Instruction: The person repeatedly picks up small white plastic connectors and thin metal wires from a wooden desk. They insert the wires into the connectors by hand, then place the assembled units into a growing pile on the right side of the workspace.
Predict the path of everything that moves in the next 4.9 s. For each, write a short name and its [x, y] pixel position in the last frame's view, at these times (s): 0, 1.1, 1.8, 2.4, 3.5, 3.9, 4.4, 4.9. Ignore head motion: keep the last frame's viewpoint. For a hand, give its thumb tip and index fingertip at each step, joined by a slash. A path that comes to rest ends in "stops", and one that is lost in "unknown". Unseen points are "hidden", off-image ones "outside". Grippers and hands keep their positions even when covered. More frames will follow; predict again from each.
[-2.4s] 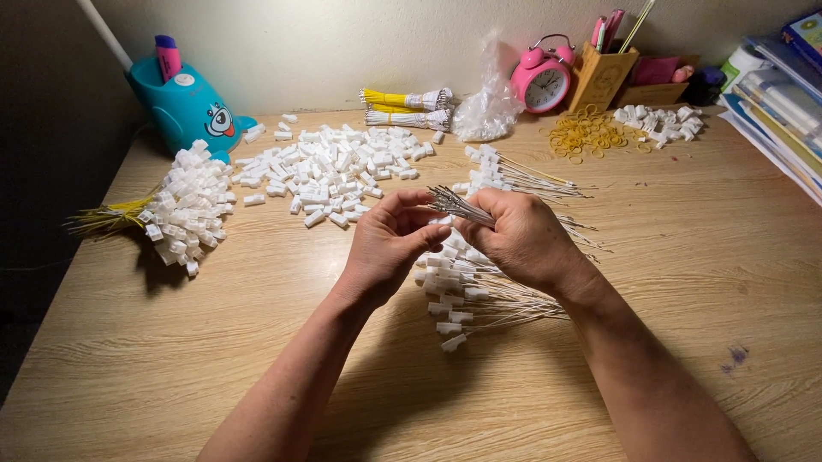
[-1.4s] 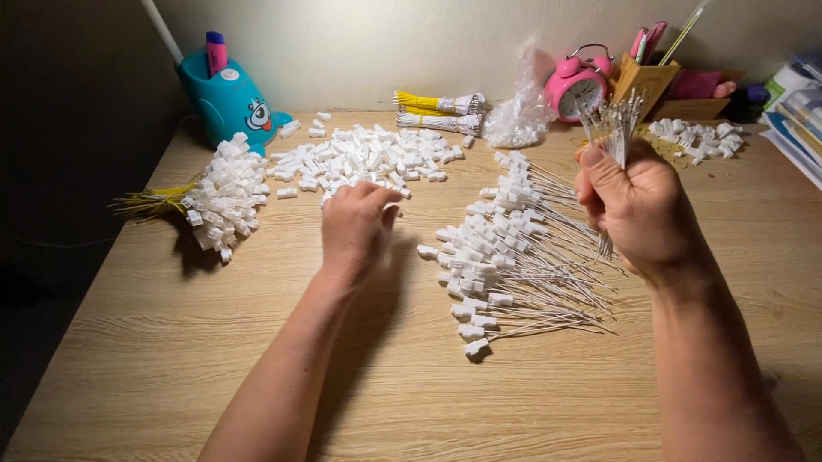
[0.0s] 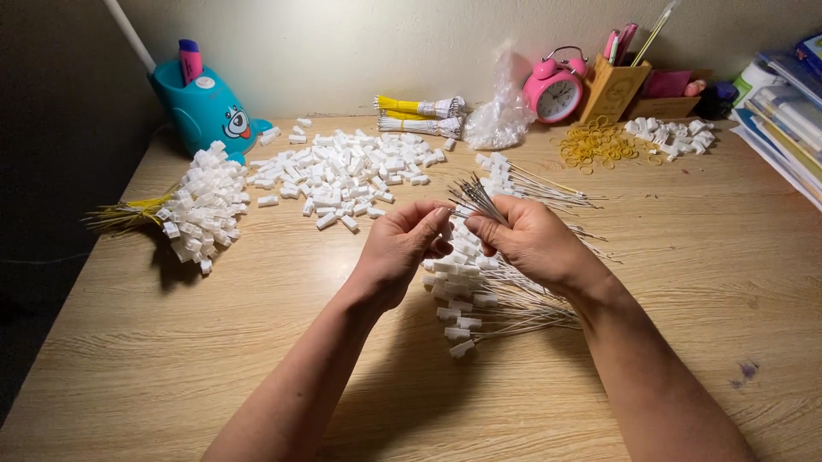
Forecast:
bundle of thin white wires: [485, 205] [501, 197] [498, 201] [497, 201] [600, 135] [565, 156] [498, 196] [480, 207]
left hand: [447, 210]/[453, 207] [423, 199]/[435, 202] [425, 196]/[435, 220] [434, 195]/[442, 219] [457, 229]/[439, 247] [358, 216]/[360, 205] [385, 213]/[378, 206] [449, 208]/[451, 213]
right hand: [466, 216]/[476, 234] [481, 222]/[486, 224] [479, 226]/[483, 230] [474, 221]/[478, 226] [580, 152]/[564, 167] [553, 152]/[551, 186] [485, 196]/[492, 218] [469, 227]/[477, 234]

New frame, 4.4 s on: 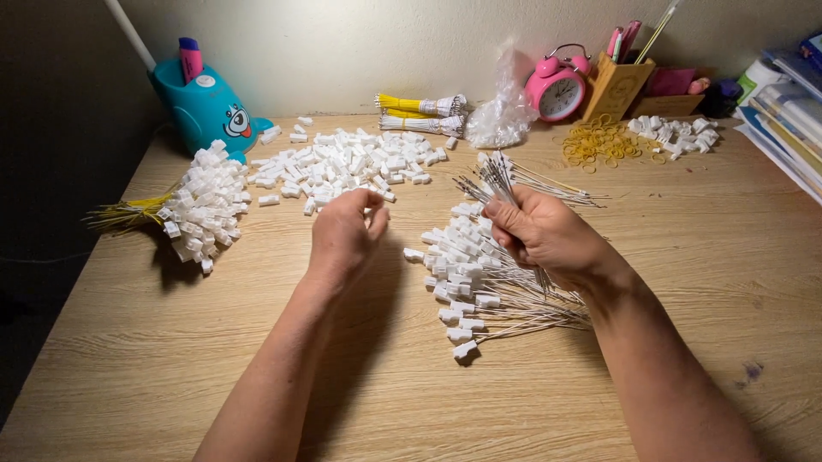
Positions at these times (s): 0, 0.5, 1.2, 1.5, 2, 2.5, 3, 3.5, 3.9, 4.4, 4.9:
bundle of thin white wires: [501, 195] [483, 206] [501, 199] [504, 196] [498, 198] [499, 198] [499, 195] [498, 199] [492, 200] [497, 214] [513, 195]
small white plastic connector: hidden hidden [447, 214] [439, 210] [438, 217] [439, 212] [448, 209] [458, 213] [464, 214] hidden hidden
left hand: [387, 213]/[380, 205] [451, 207]/[453, 212] [442, 210]/[454, 202] [433, 206]/[442, 194] [430, 205]/[448, 201] [431, 203]/[436, 197] [435, 205]/[443, 197] [446, 213]/[451, 205] [452, 214]/[457, 207] [339, 216]/[328, 201] [381, 207]/[404, 190]
right hand: [488, 195]/[495, 218] [472, 226]/[479, 233] [476, 215]/[483, 220] [475, 213]/[481, 212] [479, 217]/[486, 229] [482, 223]/[487, 229] [483, 218]/[489, 224] [483, 221]/[486, 224] [477, 219]/[479, 224] [491, 230]/[498, 250] [502, 209]/[498, 227]

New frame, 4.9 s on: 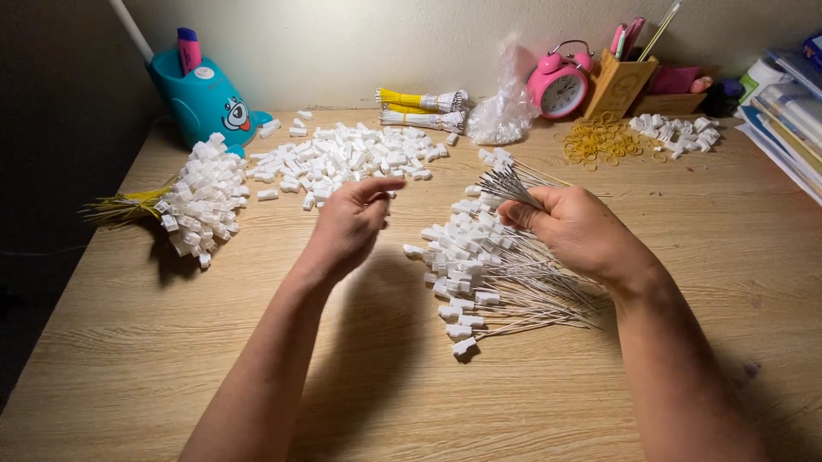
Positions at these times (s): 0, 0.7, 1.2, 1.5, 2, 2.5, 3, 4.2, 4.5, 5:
bundle of thin white wires: [516, 191] [498, 204] [519, 188] [537, 181] [505, 188] [511, 177] [514, 189] [503, 199] [503, 200] [497, 198]
small white plastic connector: hidden hidden hidden hidden hidden hidden [441, 217] [453, 208] [457, 212] [461, 214]
left hand: [383, 201]/[406, 185] [477, 220]/[479, 219] [468, 240]/[491, 230] [470, 228]/[487, 217] [472, 208]/[478, 212] [466, 207]/[472, 208] [441, 218]/[446, 191] [449, 209]/[449, 191] [453, 213]/[450, 195] [458, 216]/[454, 200]
right hand: [504, 205]/[500, 223] [479, 214]/[497, 240] [506, 198]/[509, 217] [517, 187]/[523, 210] [494, 196]/[499, 222] [498, 184]/[498, 207] [490, 207]/[503, 217] [492, 223]/[500, 233] [486, 228]/[491, 234] [481, 222]/[492, 232]

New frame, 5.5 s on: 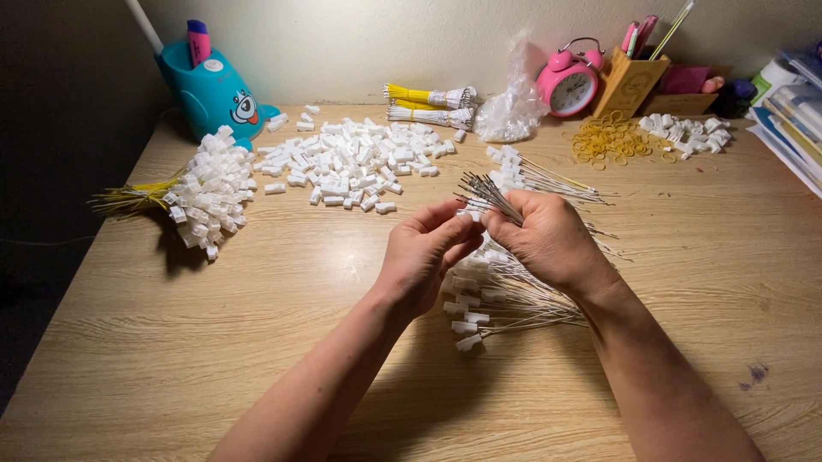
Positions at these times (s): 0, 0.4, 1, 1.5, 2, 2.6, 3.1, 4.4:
bundle of thin white wires: [497, 200] [579, 152] [579, 159] [518, 187] [523, 185] [517, 193] [507, 197] [671, 118]
left hand: [469, 217]/[464, 205] [468, 233]/[470, 223] [397, 210]/[396, 189] [396, 214]/[394, 212] [452, 211]/[460, 201] [455, 213]/[463, 204] [464, 217]/[469, 208] [466, 230]/[464, 218]
right hand: [486, 217]/[500, 235] [563, 165]/[555, 196] [558, 155]/[556, 188] [489, 206]/[497, 211] [496, 206]/[500, 207] [489, 218]/[493, 222] [494, 222]/[500, 232] [661, 114]/[633, 147]

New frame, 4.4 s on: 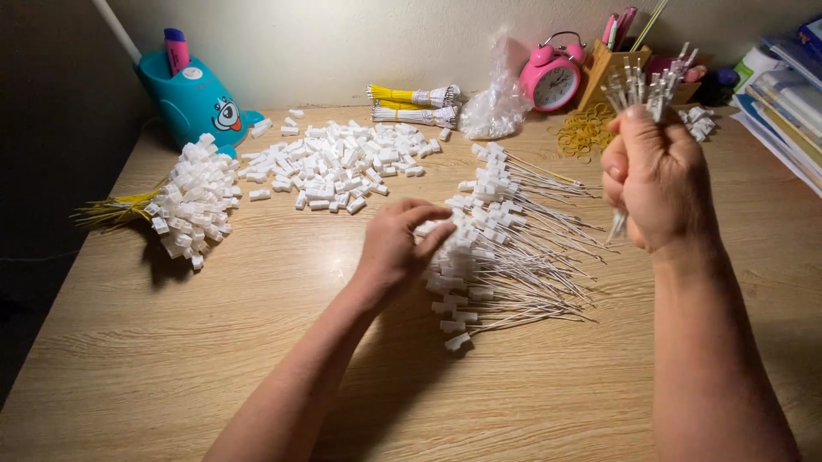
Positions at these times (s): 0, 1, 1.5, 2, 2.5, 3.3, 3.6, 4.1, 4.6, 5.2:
bundle of thin white wires: [646, 109] [490, 188] [497, 189] [508, 184] [508, 185] [511, 184] [508, 185] [499, 190] [491, 190] [636, 112]
left hand: [452, 229]/[450, 217] [444, 206]/[450, 198] [447, 212]/[453, 206] [441, 214]/[447, 200] [438, 211]/[445, 202] [440, 213]/[445, 198] [439, 214]/[445, 200] [443, 217]/[443, 200] [449, 213]/[447, 198] [461, 239]/[464, 229]
right hand: [637, 105]/[611, 139] [477, 198]/[488, 224] [473, 207]/[480, 216] [480, 210]/[490, 214] [485, 214]/[491, 216] [488, 213]/[491, 212] [486, 215]/[491, 215] [478, 214]/[480, 218] [474, 212]/[478, 217] [604, 127]/[592, 139]

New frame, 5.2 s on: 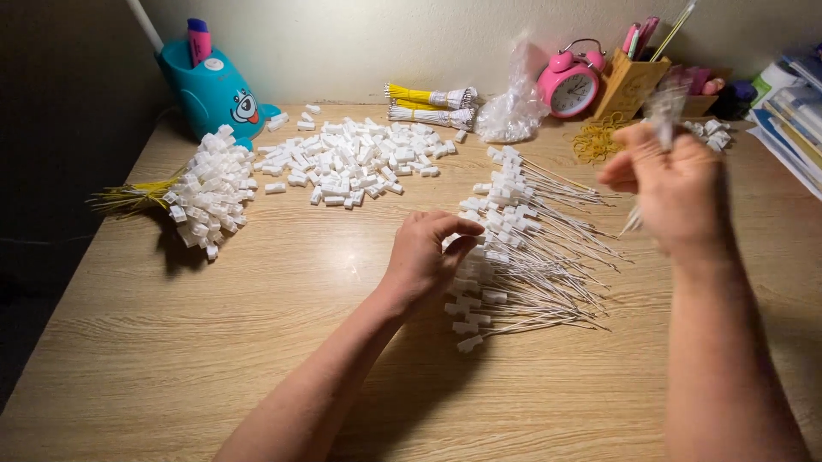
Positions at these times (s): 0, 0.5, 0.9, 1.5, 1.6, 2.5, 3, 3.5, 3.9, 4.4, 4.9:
bundle of thin white wires: [664, 122] [594, 147] [575, 189] [547, 245] [525, 217] [521, 153] [511, 168] [507, 177] [506, 179] [502, 184] [497, 188]
small white plastic connector: hidden hidden hidden hidden hidden [447, 187] [455, 193] [459, 196] [462, 198] [469, 203] [473, 209]
left hand: [477, 241]/[481, 232] [397, 192]/[407, 182] [401, 198]/[402, 194] [472, 221]/[489, 224] [478, 213]/[487, 212] [449, 192]/[450, 171] [447, 191]/[456, 178] [454, 196]/[454, 174] [456, 198]/[454, 174] [462, 201]/[458, 180] [467, 208]/[465, 186]
right hand: [631, 135]/[617, 147] [583, 139]/[568, 171] [565, 201]/[537, 202] [536, 251]/[514, 265] [515, 230]/[502, 255] [488, 173]/[499, 178] [489, 195]/[497, 200] [494, 201]/[500, 208] [489, 205]/[493, 211] [483, 207]/[489, 216] [477, 209]/[480, 217]

